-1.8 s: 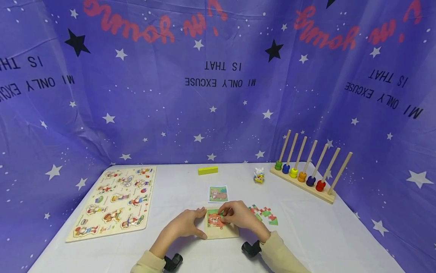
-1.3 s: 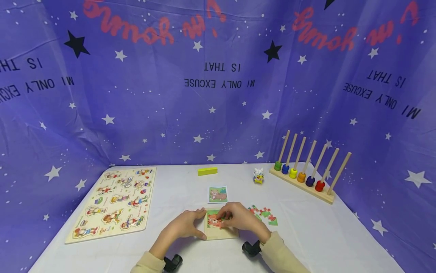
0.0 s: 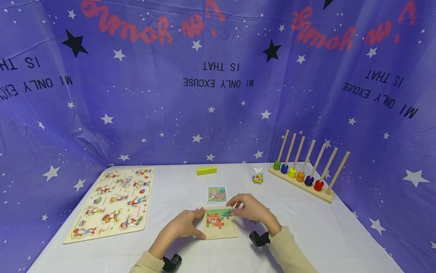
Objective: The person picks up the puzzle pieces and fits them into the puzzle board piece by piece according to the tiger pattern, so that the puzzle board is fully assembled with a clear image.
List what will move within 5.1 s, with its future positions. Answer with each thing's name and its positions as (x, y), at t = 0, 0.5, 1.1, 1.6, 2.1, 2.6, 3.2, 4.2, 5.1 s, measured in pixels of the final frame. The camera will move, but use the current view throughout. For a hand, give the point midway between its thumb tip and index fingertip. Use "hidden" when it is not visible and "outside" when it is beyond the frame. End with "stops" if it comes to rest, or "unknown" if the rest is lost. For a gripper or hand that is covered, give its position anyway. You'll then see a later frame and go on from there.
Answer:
orange and green edge puzzle piece: (252, 209) (252, 209) (252, 209) (252, 209) (252, 209) (252, 209) (245, 206) (229, 218) (229, 221)
right hand: (228, 211) (242, 201) (249, 202) (251, 204) (251, 207) (252, 209) (244, 204) (227, 218) (226, 222)

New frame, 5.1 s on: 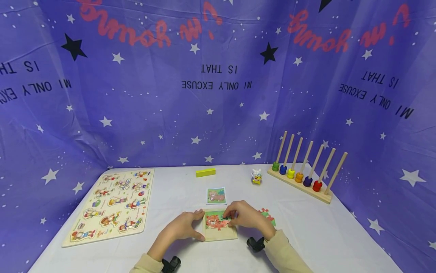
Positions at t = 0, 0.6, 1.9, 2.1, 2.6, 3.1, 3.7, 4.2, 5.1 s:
green and white corner puzzle piece: (254, 220) (254, 220) (254, 220) (254, 220) (254, 220) (255, 219) (250, 219) (233, 222) (211, 230)
right hand: (225, 223) (224, 224) (234, 212) (240, 214) (251, 222) (252, 221) (249, 216) (230, 218) (209, 227)

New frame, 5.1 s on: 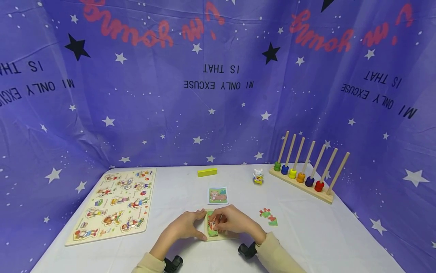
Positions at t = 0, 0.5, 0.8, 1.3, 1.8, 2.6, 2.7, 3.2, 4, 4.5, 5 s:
right hand: (211, 227) (211, 229) (212, 229) (211, 229) (215, 228) (213, 228) (213, 228) (212, 228) (213, 229) (227, 222) (246, 220)

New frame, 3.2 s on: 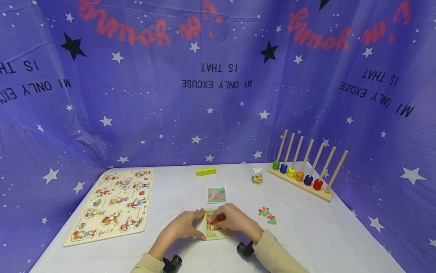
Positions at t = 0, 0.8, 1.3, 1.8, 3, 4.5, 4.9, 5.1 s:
tiger-legs and grass puzzle piece: (264, 212) (264, 212) (264, 212) hidden (263, 212) (238, 219) (227, 226) (224, 228)
right hand: (211, 228) (212, 228) (226, 221) (244, 219) (261, 213) (237, 217) (226, 224) (222, 226)

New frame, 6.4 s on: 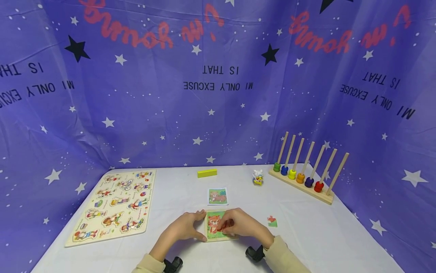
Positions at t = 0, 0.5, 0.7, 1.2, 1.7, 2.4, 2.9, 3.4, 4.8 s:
right hand: (219, 233) (219, 232) (222, 230) (239, 225) (262, 224) (270, 221) (271, 223) (266, 220) unknown

